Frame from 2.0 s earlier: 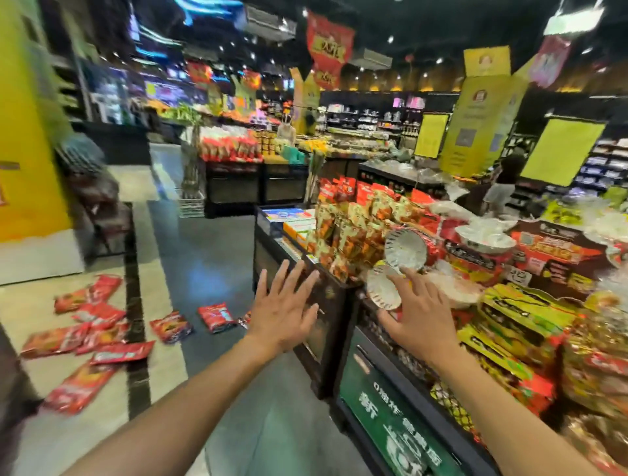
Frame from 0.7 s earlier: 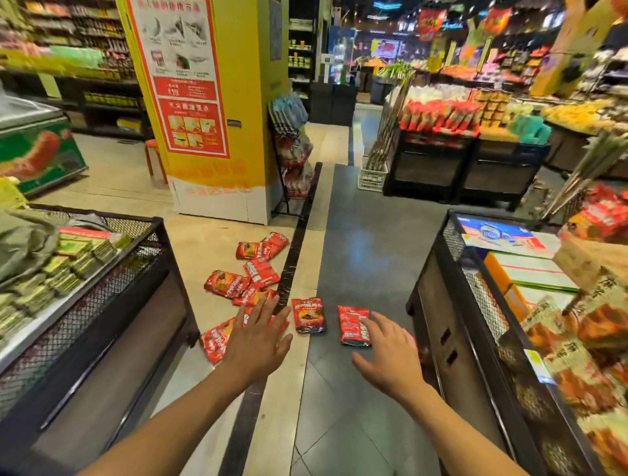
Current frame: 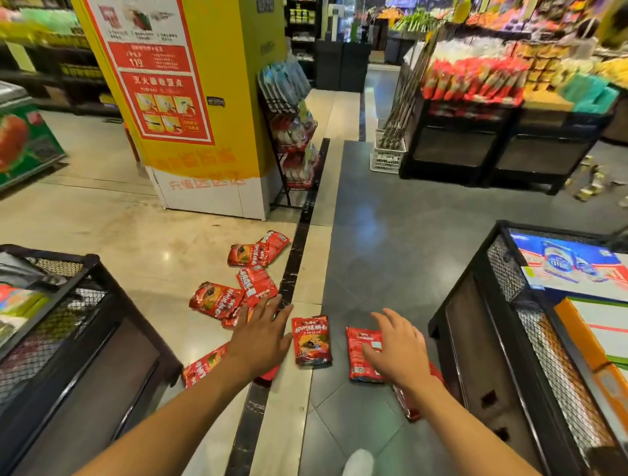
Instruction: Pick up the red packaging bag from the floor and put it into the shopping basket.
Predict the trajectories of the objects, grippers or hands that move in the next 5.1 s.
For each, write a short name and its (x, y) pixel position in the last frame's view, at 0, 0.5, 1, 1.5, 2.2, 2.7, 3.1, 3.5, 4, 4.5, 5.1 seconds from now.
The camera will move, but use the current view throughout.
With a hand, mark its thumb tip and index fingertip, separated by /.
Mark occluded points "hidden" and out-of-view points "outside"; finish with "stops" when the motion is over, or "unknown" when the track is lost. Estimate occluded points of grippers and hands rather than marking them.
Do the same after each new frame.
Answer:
red noodle bag: (311, 341) (311, 341) (311, 341) (312, 339) (314, 330) (297, 307) (290, 308) (294, 310) (298, 313) (302, 316) (311, 276)
red noodle bag: (365, 354) (365, 354) (365, 354) (365, 354) (365, 354) (365, 354) (367, 353) (360, 337) (334, 304) (328, 315) (345, 283)
left hand: (294, 331)/(289, 302) (321, 267)/(318, 251) (321, 312)/(317, 303) (310, 334)/(296, 337) (318, 330)/(315, 328) (300, 310)/(294, 304) (294, 314)/(289, 308) (298, 314)/(294, 309) (303, 310)/(296, 308) (308, 315)/(304, 310) (326, 275)/(313, 274)
right hand: (364, 342)/(373, 314) (370, 278)/(377, 261) (358, 320)/(364, 308) (354, 330)/(361, 316) (358, 331)/(367, 317) (348, 345)/(356, 332) (349, 363)/(359, 349) (355, 342)/(358, 333) (340, 314)/(340, 305) (330, 319)/(334, 320) (350, 289)/(356, 285)

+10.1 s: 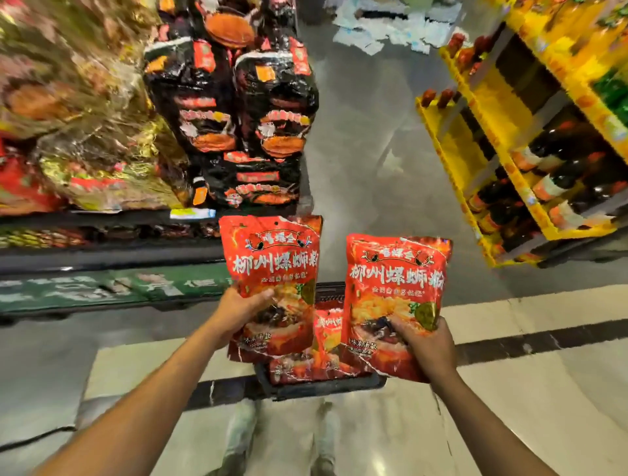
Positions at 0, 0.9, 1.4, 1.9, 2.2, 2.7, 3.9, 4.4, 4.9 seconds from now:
red noodle bag: (272, 286) (298, 328) (300, 324) (298, 327) (298, 328) (289, 326) (289, 326) hidden hidden
red noodle bag: (394, 305) (345, 333) (345, 332) (345, 334) (343, 335) (344, 336) hidden hidden hidden
left hand: (278, 293)/(267, 281) (291, 335)/(285, 331) (302, 334)/(298, 315) (308, 341)/(302, 323) (308, 342)/(303, 324) (308, 341)/(303, 323) outside unknown
right hand: (390, 317)/(419, 316) (344, 337)/(358, 335) (329, 343)/(336, 317) (328, 345)/(332, 321) (329, 347)/(332, 322) (327, 345)/(331, 322) (63, 265)/(62, 192) outside unknown

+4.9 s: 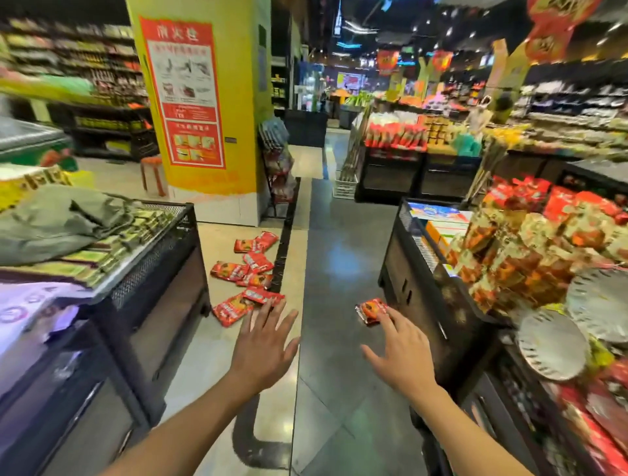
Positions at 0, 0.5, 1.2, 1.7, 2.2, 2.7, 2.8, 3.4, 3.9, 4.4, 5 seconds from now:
red noodle bag: (263, 296) (263, 296) (263, 296) (263, 296) (263, 296) (263, 296) (263, 296) (259, 276) (262, 266) (231, 265) (216, 268)
left hand: (296, 339)/(292, 315) (289, 275)/(279, 268) (254, 214)/(248, 206) (244, 204)/(238, 200) (241, 241)/(236, 239) (245, 287)/(242, 283) (247, 291)/(244, 285) (252, 283)/(243, 272) (260, 272)/(256, 268) (231, 272)/(229, 270) (218, 276)/(214, 274)
right hand: (360, 348)/(376, 316) (332, 281)/(338, 265) (285, 216)/(289, 206) (271, 205)/(274, 199) (261, 244)/(263, 238) (260, 304)/(261, 291) (263, 308)/(263, 294) (258, 267)/(259, 266) (255, 254)/(253, 253) (249, 262)/(244, 248) (239, 307)/(232, 300)

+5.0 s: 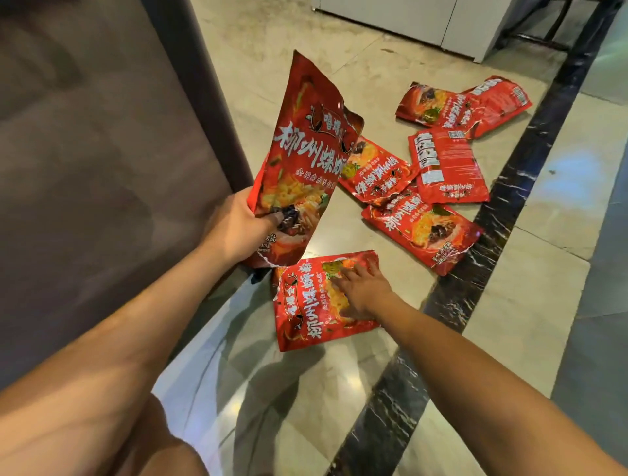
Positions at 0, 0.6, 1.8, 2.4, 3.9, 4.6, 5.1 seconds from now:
red noodle bag: (302, 167) (305, 183) outside hidden hidden hidden hidden
red noodle bag: (326, 299) (387, 333) outside hidden hidden hidden hidden
left hand: (287, 211)/(281, 194) (295, 217)/(284, 206) outside unknown
right hand: (340, 313)/(334, 274) (368, 330)/(399, 325) outside unknown

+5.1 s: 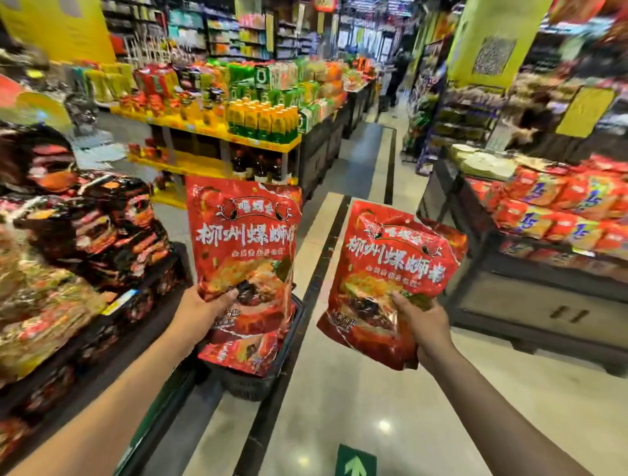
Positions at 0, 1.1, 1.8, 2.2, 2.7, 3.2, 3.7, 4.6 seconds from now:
red noodle bag: (243, 257) (220, 191) (220, 264) (234, 310) (241, 337) (240, 336) (241, 344) (242, 338)
red noodle bag: (391, 283) (286, 183) (264, 233) (263, 279) (264, 305) stops
left hand: (241, 292)/(231, 285) (222, 210)/(210, 208) (237, 268)/(226, 280) (243, 312)/(237, 319) (249, 337)/(242, 346) (249, 322)/(235, 322) (252, 332)/(237, 331) (249, 326)/(237, 325)
right hand: (391, 290)/(404, 289) (288, 179)/(293, 184) (268, 232)/(269, 233) (263, 275)/(264, 277) (264, 302)/(266, 302) (260, 316)/(248, 308) (264, 324)/(252, 314) (260, 317)/(248, 311)

